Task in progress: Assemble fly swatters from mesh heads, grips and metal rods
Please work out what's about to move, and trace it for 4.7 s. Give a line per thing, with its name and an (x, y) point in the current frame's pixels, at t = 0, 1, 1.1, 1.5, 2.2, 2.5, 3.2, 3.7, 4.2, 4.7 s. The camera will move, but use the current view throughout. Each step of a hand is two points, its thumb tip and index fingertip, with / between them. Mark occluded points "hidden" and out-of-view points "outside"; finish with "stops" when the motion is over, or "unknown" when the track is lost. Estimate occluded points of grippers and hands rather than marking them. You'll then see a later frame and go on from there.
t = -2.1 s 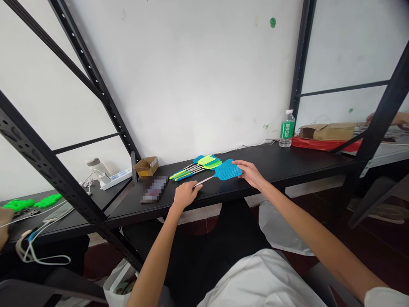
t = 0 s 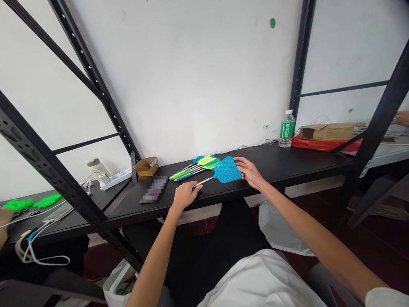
right hand: (237, 168)/(233, 160) (234, 171)/(229, 165) (234, 170)/(229, 165) (234, 170)/(229, 166) (234, 168)/(230, 162) (234, 167)/(231, 164) (232, 167)/(233, 170) (231, 169)/(232, 174) stops

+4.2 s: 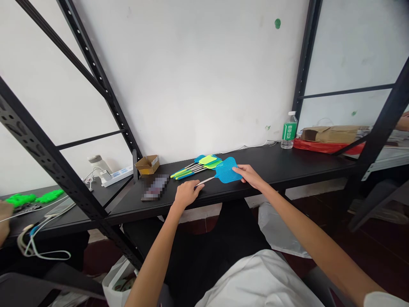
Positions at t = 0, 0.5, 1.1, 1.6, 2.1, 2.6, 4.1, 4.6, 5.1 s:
right hand: (233, 168)/(232, 173) (233, 169)/(232, 174) (235, 174)/(235, 175) (238, 175)/(237, 175) (238, 176)/(235, 175) (237, 175)/(235, 175) (236, 166)/(235, 166) (236, 165)/(236, 165) (239, 161)/(235, 165)

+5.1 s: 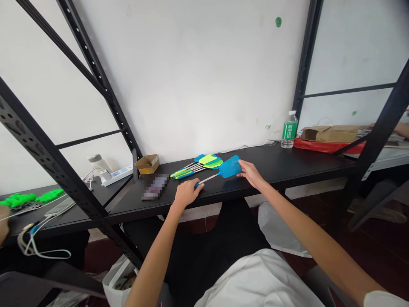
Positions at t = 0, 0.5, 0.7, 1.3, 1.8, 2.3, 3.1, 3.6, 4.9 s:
right hand: (239, 160)/(235, 164) (240, 161)/(237, 161) (240, 162)/(239, 162) (240, 163)/(239, 163) (239, 164)/(238, 164) (239, 164)/(237, 164) (239, 165)/(237, 165) (237, 166)/(238, 165) (234, 170)/(238, 177)

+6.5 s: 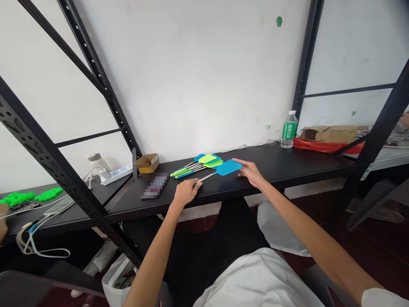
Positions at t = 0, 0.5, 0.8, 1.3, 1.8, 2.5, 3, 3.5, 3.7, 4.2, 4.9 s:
right hand: (236, 166)/(232, 159) (236, 165)/(234, 165) (236, 165)/(234, 168) (233, 168)/(232, 172) (233, 169)/(236, 176) (234, 167)/(233, 170) (239, 162)/(237, 165) (237, 165)/(237, 171) stops

